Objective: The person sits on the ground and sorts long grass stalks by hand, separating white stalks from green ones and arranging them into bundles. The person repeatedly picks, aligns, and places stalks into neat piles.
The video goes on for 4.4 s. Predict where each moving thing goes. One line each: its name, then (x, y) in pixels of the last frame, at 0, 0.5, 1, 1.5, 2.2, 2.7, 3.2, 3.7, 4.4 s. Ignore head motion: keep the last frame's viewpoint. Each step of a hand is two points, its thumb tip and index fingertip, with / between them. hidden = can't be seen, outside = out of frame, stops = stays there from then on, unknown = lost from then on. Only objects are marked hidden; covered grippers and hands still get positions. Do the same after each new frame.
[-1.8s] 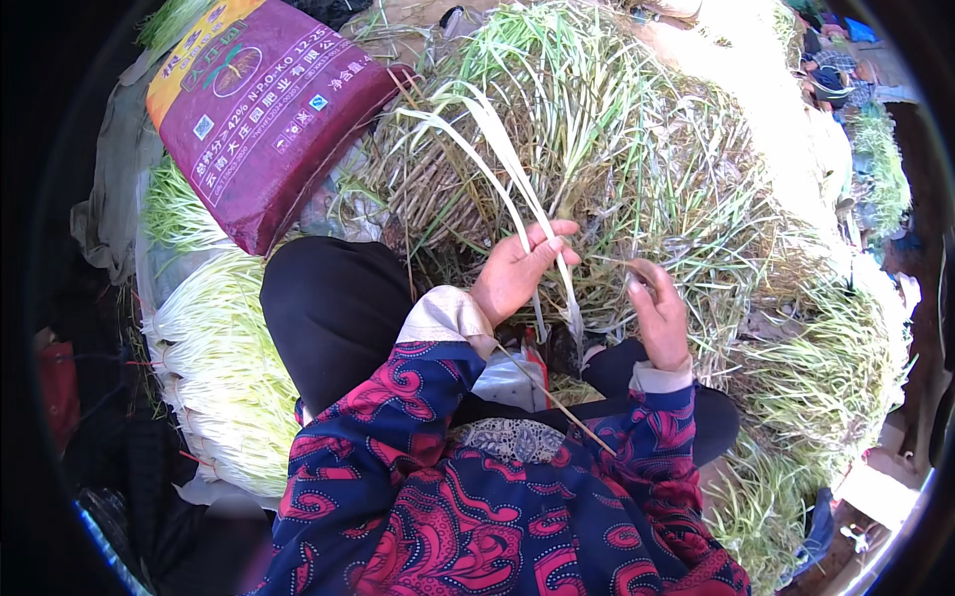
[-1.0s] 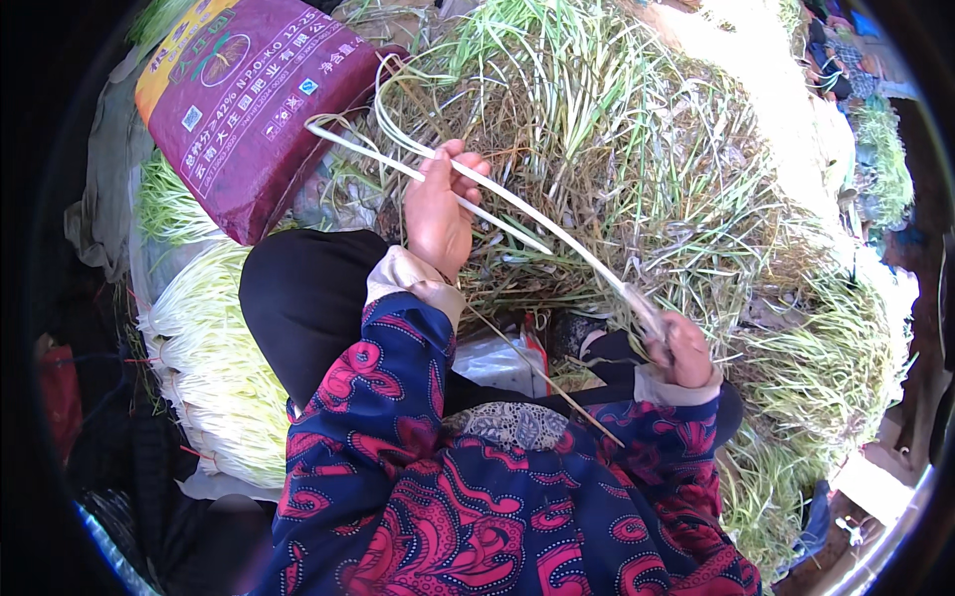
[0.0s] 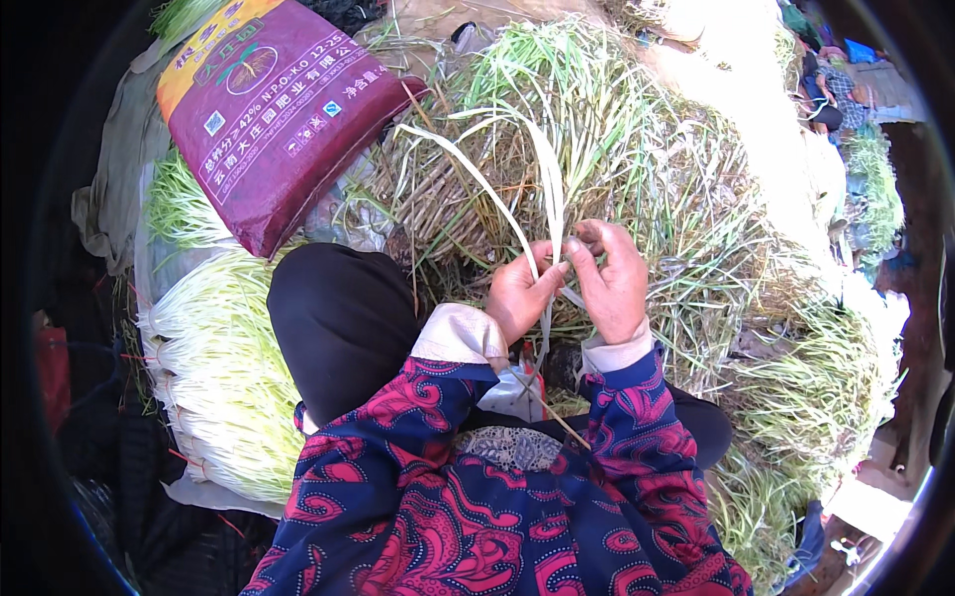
bunch of white stalks: (540, 238) (544, 235) (507, 245) (494, 220) (495, 267) (513, 253) (501, 210) (498, 213) (501, 226)
green leafy stalk: hidden hidden hidden hidden hidden (589, 166) (616, 221) (546, 236) hidden
left hand: (564, 270)/(565, 251) (566, 262)/(564, 253) (506, 197)/(521, 210) (469, 179)/(490, 183) (525, 290)/(538, 294) (555, 289)/(569, 285) (550, 226)/(555, 214) (552, 248)/(546, 262) (519, 250)/(538, 254)
right hand: (576, 246)/(585, 232) (570, 216)/(583, 207) (565, 359)/(571, 346) (598, 338)/(600, 315) (570, 291)/(563, 286) (578, 196)/(573, 201) (604, 301)/(590, 300) (562, 303)/(557, 288) (748, 299)/(747, 295)

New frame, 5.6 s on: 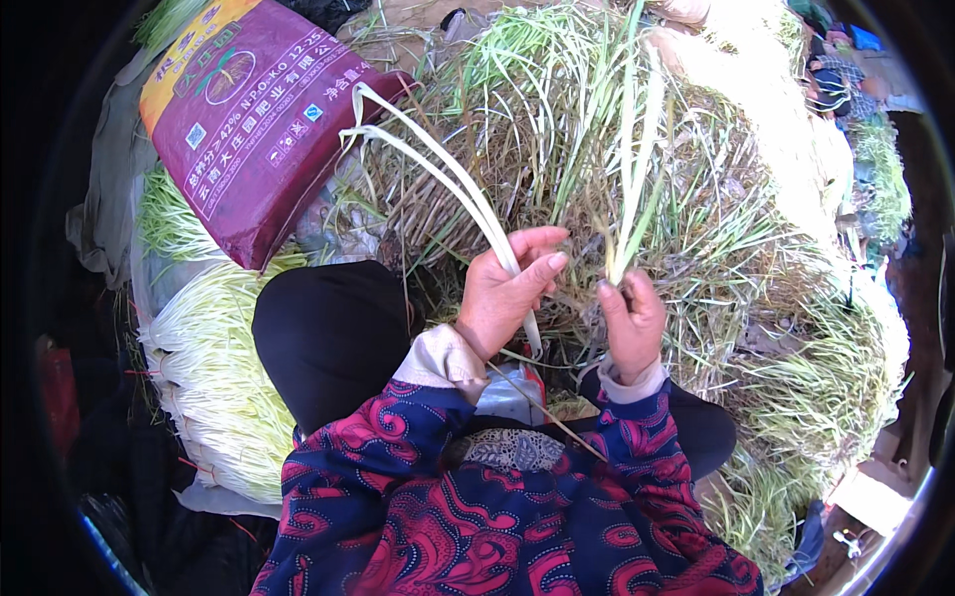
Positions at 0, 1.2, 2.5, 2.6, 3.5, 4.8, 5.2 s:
bunch of white stalks: (485, 221) (488, 229) (467, 234) (483, 241) (494, 296) (471, 240) (452, 241)
pale leafy stalk: (631, 194) (504, 221) (517, 239) (516, 241) (519, 223) hidden hidden
left hand: (559, 258)/(562, 238) (534, 280)/(543, 267) (508, 228)/(513, 200) (520, 246)/(527, 222) (531, 314)/(546, 331) (513, 250)/(523, 251) (496, 241)/(507, 238)
right hand: (599, 286)/(601, 273) (534, 268)/(543, 252) (552, 321)/(550, 315) (546, 321)/(545, 313) (602, 229)/(599, 217) (652, 299)/(645, 306) (635, 295)/(633, 280)

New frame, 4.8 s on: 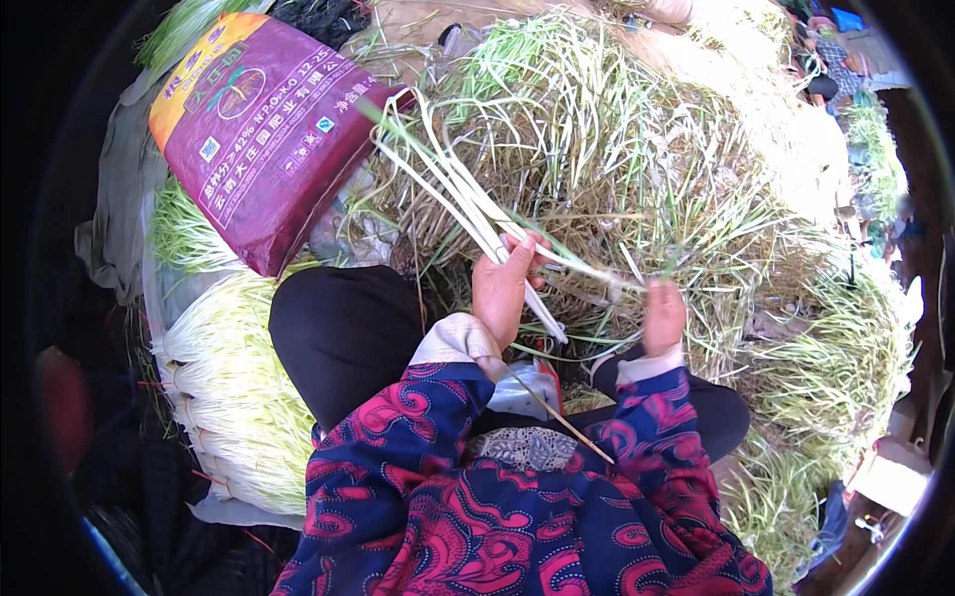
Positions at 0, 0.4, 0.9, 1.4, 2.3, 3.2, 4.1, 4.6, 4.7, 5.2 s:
bunch of white stalks: (480, 231) (463, 232) (419, 227) (470, 228) (410, 218) (486, 245) (488, 239) (478, 219) (480, 220) (467, 235)
pale stalk with green leaf: (522, 235) (511, 240) (529, 243) (520, 230) (497, 227) (510, 231) hidden hidden hidden hidden
pale leafy stalk: hidden hidden hidden hidden hidden hidden (555, 163) (602, 185) (545, 217) (515, 264)
left hand: (520, 237)/(529, 239) (504, 229)/(513, 228) (416, 196)/(422, 184) (531, 245)/(514, 221) (416, 182)/(396, 168) (525, 269)/(516, 237) (551, 285)/(558, 282) (541, 247)/(537, 234) (540, 247)/(535, 237) (501, 241)/(517, 241)
right hand: (654, 282)/(648, 290) (638, 280)/(635, 267) (745, 276)/(737, 280) (581, 249)/(585, 227) (654, 315)/(657, 295) (537, 338)/(526, 332) (547, 217)/(542, 219) (593, 278)/(600, 276) (564, 313)/(576, 307) (619, 268)/(613, 272)

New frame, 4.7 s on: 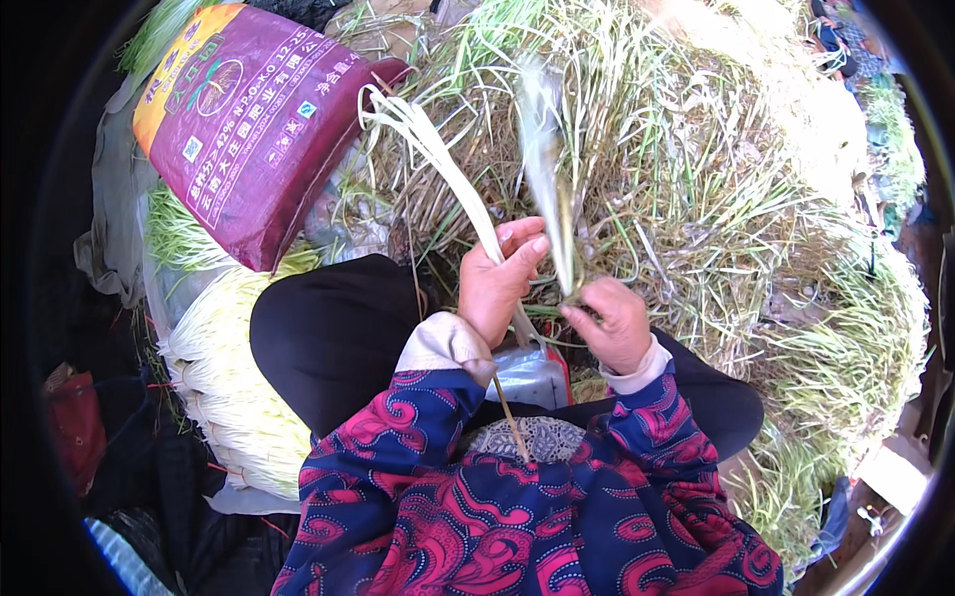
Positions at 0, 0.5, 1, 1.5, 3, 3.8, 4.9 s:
bunch of white stalks: (475, 209) (461, 225) (413, 224) (490, 227) (506, 217) (420, 204) (417, 208)
pale leafy stalk: (549, 201) (517, 254) (516, 247) hidden hidden hidden hidden
pale leafy stalk: hidden hidden hidden hidden (579, 207) (472, 218) (507, 223)
left hand: (542, 240)/(538, 225) (499, 233)/(518, 230) (415, 189)/(438, 182) (543, 257)/(556, 240) (567, 277)/(555, 269) (430, 163)/(425, 135) (431, 181)/(439, 181)
right hand: (570, 309)/(584, 304) (634, 257)/(626, 260) (718, 261)/(721, 248) (546, 311)/(539, 293) (545, 329)/(549, 320) (626, 336)/(626, 321) (735, 290)/(738, 293)

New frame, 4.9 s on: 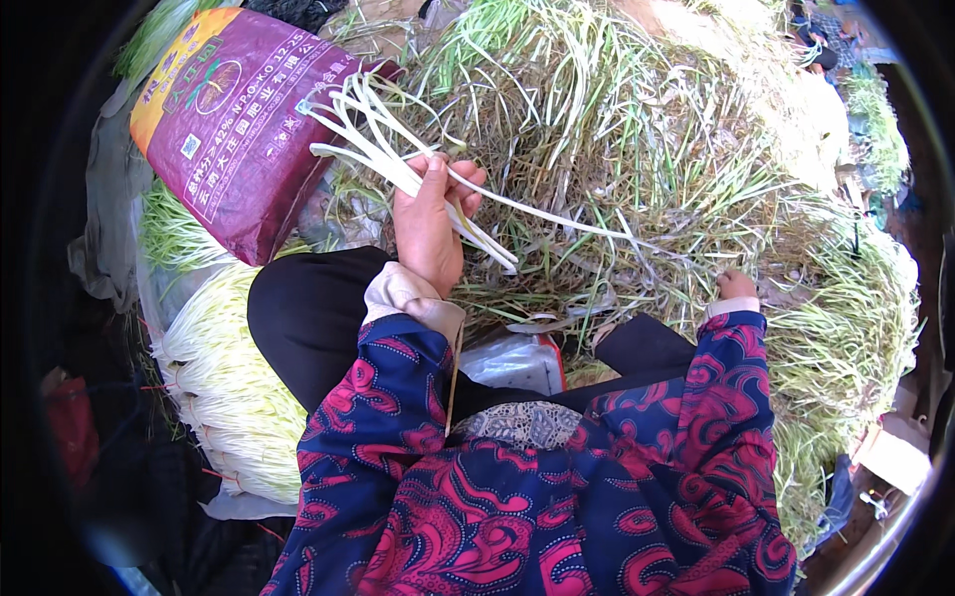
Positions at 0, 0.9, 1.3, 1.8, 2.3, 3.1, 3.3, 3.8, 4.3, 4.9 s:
bunch of white stalks: (415, 186) (485, 213) (488, 226) (510, 237) (501, 227) (474, 210) (490, 214) (433, 201) (484, 216) (446, 192)
pale leafy stalk: hidden hidden hidden (588, 122) (900, 165) (524, 196) (538, 207) (554, 217) (536, 240) (532, 210)
left hand: (429, 161)/(436, 162) (525, 233)/(540, 236) (532, 246)/(541, 248) (551, 268)/(571, 281) (553, 243)/(564, 241) (523, 219)/(523, 210) (539, 231)/(540, 226) (460, 180)/(464, 174) (523, 218)/(530, 222) (467, 165)/(481, 166)
right hand: (722, 274)/(725, 277) (558, 274)/(554, 243) (639, 207)/(625, 210) (592, 159)/(582, 167) (864, 236)/(846, 203) (575, 289)/(566, 279) (560, 261)/(549, 259) (786, 281)/(778, 273) (570, 192)/(560, 192) (632, 272)/(633, 233)

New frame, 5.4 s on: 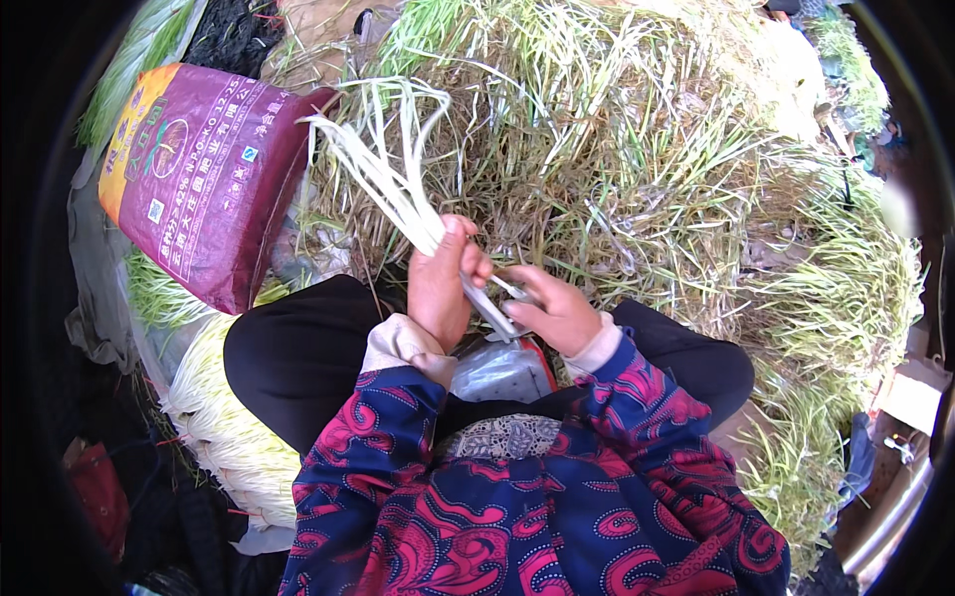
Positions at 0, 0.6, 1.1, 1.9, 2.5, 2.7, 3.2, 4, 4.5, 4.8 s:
bunch of white stalks: (421, 226) (467, 256) (442, 230) (394, 220) (408, 216) (375, 225) (340, 220) (450, 246) (411, 193) (457, 221)
pale leafy stalk: hidden hidden (657, 69) (460, 218) (443, 203) (453, 213) (414, 202) hidden hidden hidden
pale leafy stalk: hidden hidden hidden hidden hidden hidden hidden (501, 162) (397, 109) hidden
left hand: (456, 221)/(472, 231) (517, 286)/(518, 284) (492, 236)/(493, 236) (432, 207)/(432, 210) (444, 205)/(442, 199) (405, 200)/(401, 200) (350, 194)/(351, 186) (488, 255)/(476, 225) (471, 203)/(433, 161) (511, 254)/(483, 215)
right hand: (514, 299)/(506, 268) (550, 183)/(554, 187) (735, 138)/(710, 131) (588, 232)/(580, 231) (490, 257)/(493, 227) (542, 246)/(547, 244) (695, 229)/(702, 222) (528, 254)/(516, 249) (521, 187)/(512, 166) (539, 187)/(530, 193)

